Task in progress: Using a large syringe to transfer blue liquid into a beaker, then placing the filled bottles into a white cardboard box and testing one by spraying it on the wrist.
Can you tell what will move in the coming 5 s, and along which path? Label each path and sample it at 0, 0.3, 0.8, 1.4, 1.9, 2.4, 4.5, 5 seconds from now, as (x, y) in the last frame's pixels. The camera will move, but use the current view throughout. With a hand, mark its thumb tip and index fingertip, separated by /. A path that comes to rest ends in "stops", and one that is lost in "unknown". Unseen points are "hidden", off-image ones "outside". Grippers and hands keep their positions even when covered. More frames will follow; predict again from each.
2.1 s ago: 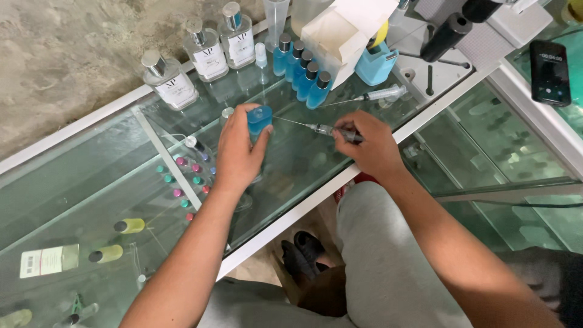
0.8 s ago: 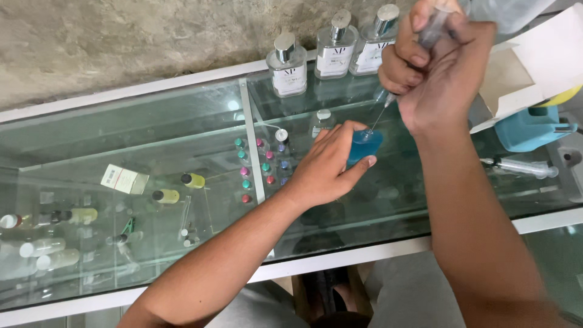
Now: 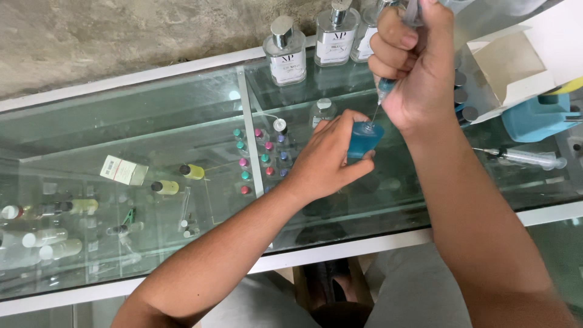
clear syringe with long needle: (399, 50) (402, 42) (397, 52) (400, 56) (401, 60) (409, 60) hidden hidden
right hand: (423, 0)/(414, 47) outside outside/(399, 8) outside/(415, 46) (442, 0)/(412, 26) outside/(433, 39) unknown

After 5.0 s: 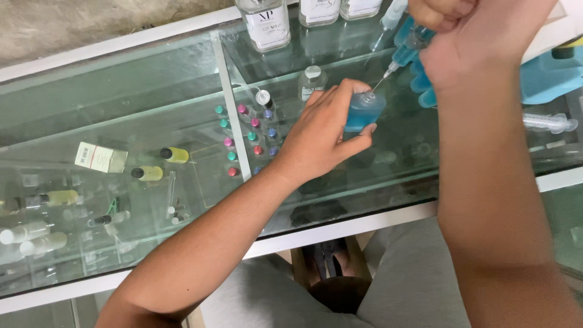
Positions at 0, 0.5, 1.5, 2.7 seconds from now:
square glass bottle of blue liquid: (364, 110) (363, 111) (361, 106) (355, 99)
clear syringe with long needle: hidden hidden (435, 20) outside
left hand: (374, 130)/(368, 99) (372, 127)/(366, 97) (369, 123)/(363, 92) (367, 115)/(357, 85)

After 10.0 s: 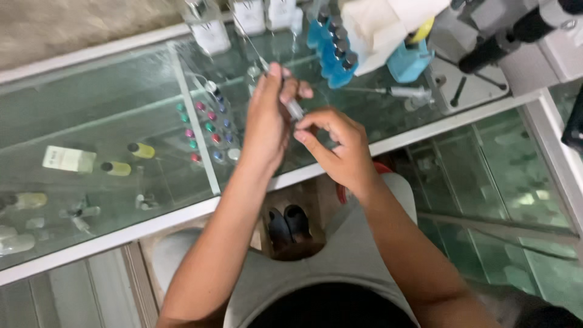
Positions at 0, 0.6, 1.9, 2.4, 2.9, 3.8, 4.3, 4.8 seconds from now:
clear syringe with long needle: (286, 96) (299, 100) (287, 87) (304, 101) (313, 120) (409, 111) stops
left hand: (273, 71)/(289, 81) (276, 57)/(289, 76) (277, 56)/(301, 75) (287, 71)/(309, 88) (300, 98)/(323, 113) (215, 171)/(212, 154) (218, 178)/(209, 175) (228, 175)/(213, 171)
right hand: (299, 135)/(299, 130) (307, 133)/(311, 129) (320, 146)/(321, 149) (321, 145)/(324, 148) (333, 146)/(337, 145) (415, 115)/(420, 99) (348, 125)/(351, 120) (349, 127)/(356, 124)

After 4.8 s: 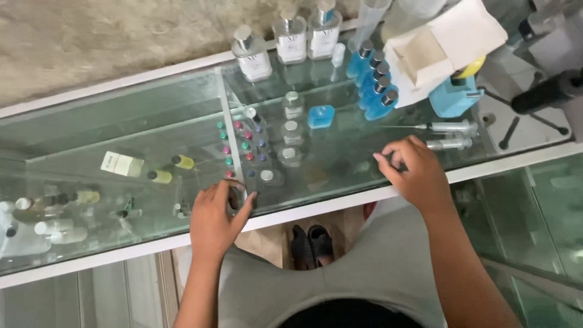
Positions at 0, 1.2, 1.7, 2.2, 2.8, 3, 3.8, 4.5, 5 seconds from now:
silver spray pump with dip tube: (237, 193) (320, 145) (358, 105) (350, 103) (347, 99) (351, 97) (336, 100) (315, 103) (313, 102)
small dark metallic cap: hidden (332, 149) (370, 107) (362, 106) (361, 100) (364, 97) (348, 97) (317, 102) (315, 99)
left hand: (254, 193)/(241, 188) (332, 159)/(320, 146) (323, 134)/(296, 97) (322, 122)/(317, 102) (325, 123)/(319, 109) (327, 123)/(320, 110) (326, 124)/(322, 109) (319, 124)/(319, 101) (322, 123)/(320, 103)
right hand: (378, 154)/(386, 152) (341, 152)/(332, 139) (370, 100)/(369, 94) (362, 101)/(359, 95) (355, 96)/(351, 92) (358, 93)/(354, 90) (349, 92)/(341, 91) (317, 111)/(306, 93) (318, 109)/(308, 96)

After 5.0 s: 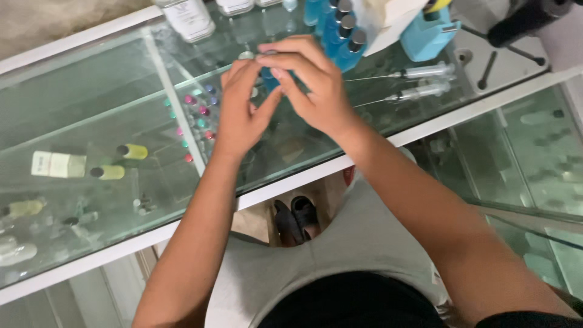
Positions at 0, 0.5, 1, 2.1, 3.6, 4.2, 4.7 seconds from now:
square glass bottle of blue liquid: (269, 78) (276, 84) (274, 82) (259, 74) (281, 84) (281, 85) (279, 90)
silver spray pump with dip tube: (268, 60) (279, 68) (276, 68) (259, 53) (267, 60) (265, 57) (272, 60)
small dark metallic cap: (270, 56) (280, 64) (277, 58) (300, 104) hidden hidden hidden
left hand: (284, 87)/(279, 63) (286, 89)/(283, 71) (289, 92)/(282, 69) (273, 78)/(261, 59) (282, 49)/(246, 76) (291, 50)/(260, 45) (286, 56)/(258, 64)
right hand: (275, 68)/(260, 54) (269, 65)/(277, 61) (277, 67)/(283, 63) (285, 106)/(290, 95) (276, 90)/(280, 61) (278, 91)/(283, 66) (278, 97)/(283, 70)

